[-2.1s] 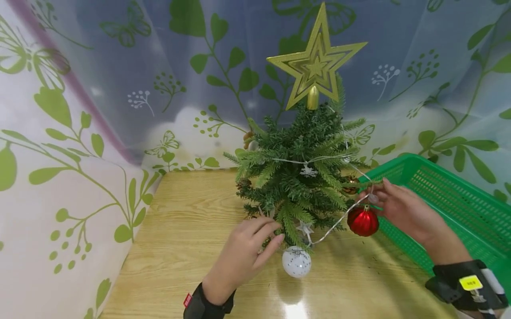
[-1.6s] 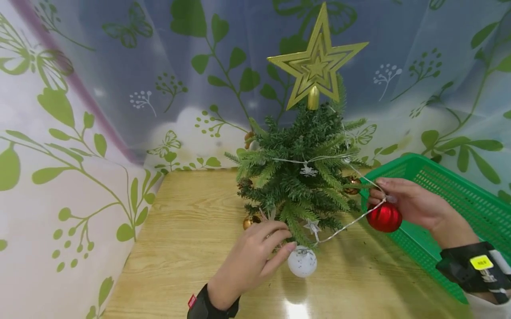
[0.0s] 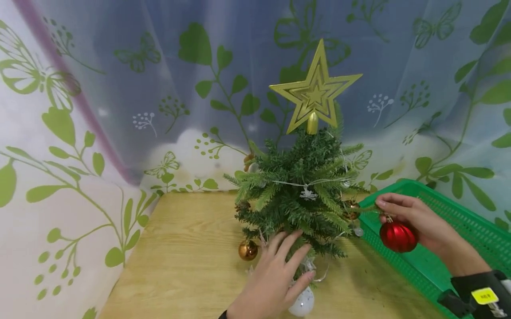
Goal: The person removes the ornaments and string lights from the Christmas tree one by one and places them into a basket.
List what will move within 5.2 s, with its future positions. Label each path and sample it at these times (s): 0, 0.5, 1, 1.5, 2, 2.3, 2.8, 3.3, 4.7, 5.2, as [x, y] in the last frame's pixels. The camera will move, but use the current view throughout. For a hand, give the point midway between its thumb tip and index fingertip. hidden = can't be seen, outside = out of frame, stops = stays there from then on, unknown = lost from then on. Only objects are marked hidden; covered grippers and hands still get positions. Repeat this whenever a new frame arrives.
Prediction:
red ribbed bauble: [398, 236] [397, 235] [400, 239] [393, 238] [395, 235] [396, 236] [394, 238] [399, 232] [418, 232] [416, 255]
left hand: [310, 253] [308, 254] [308, 255] [306, 257] [303, 258] [301, 258] [300, 258] [298, 257] [295, 258] [290, 255]
right hand: [371, 203] [368, 202] [369, 204] [367, 206] [372, 213] [374, 210] [372, 200] [382, 202] [401, 205] [390, 235]

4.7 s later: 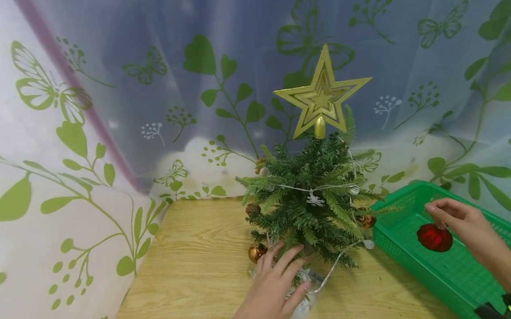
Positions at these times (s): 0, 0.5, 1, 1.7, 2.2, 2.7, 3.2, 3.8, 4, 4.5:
red ribbed bauble: [434, 237] [434, 262] [439, 268] stops
shiny gold bauble: [366, 219] [366, 219] [366, 219] [366, 219] [371, 225] [395, 231] [393, 229] [396, 230] [399, 235] [424, 245]
left hand: [306, 265] [300, 263] [300, 263] [299, 264] [298, 264] [297, 264] [296, 264] [297, 258] [279, 244] [239, 224]
right hand: [414, 209] [405, 240] [387, 222] [366, 204] [373, 205] [380, 202] [375, 202] [388, 213] [394, 212] [412, 222]

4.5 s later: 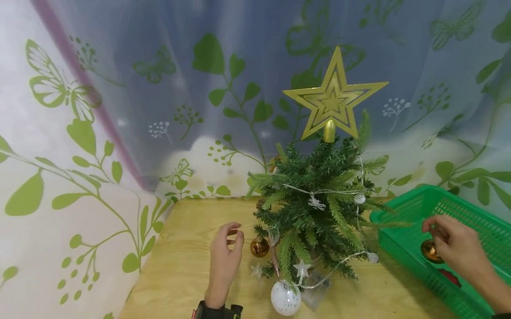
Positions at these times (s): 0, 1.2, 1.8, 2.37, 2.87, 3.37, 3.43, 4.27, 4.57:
white speckled bauble: [286, 298] [286, 298] [286, 298] [286, 298] [328, 292] [386, 283] [395, 282] [422, 274] [420, 278]
left hand: [244, 224] [274, 248] [288, 265] [312, 277] [311, 279] stops
right hand: [420, 227] [415, 248] [399, 248] [373, 252] unknown

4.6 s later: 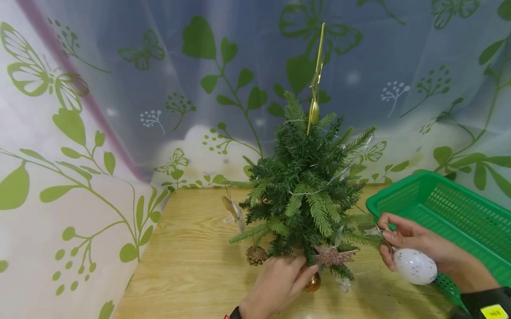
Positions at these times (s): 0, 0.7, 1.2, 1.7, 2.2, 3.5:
white speckled bauble: [415, 266] [405, 261] [409, 263] [412, 257] [420, 255] [429, 268]

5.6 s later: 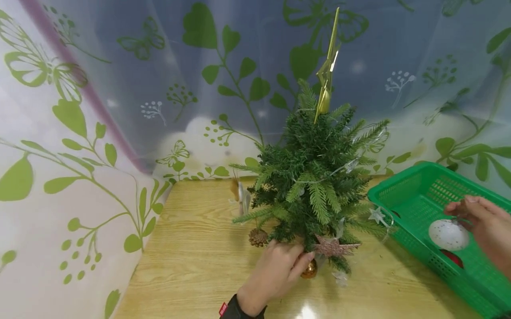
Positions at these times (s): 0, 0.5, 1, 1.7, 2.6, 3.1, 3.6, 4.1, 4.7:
white speckled bauble: [449, 235] [427, 216] [410, 202] stops
pink glitter star ornament: [334, 247] [334, 247] [334, 247] [334, 247] [334, 247] [349, 234] [360, 236] [369, 234] [375, 230]
left hand: [304, 256] [262, 231] [244, 214] [254, 236] [255, 240] [256, 240] [257, 241] [255, 241] [260, 250]

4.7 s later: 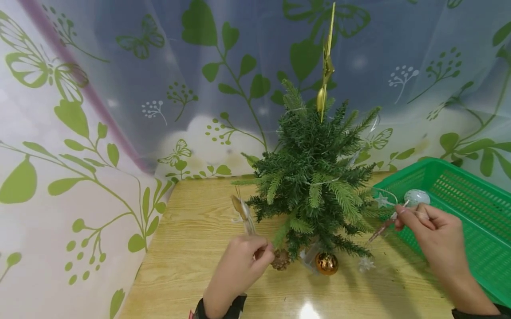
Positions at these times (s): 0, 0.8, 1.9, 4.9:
pink glitter star ornament: [382, 229] [376, 238] [387, 235] [451, 242]
left hand: [264, 249] [285, 262] [289, 263] [290, 262]
right hand: [404, 216] [405, 223] [415, 230] unknown

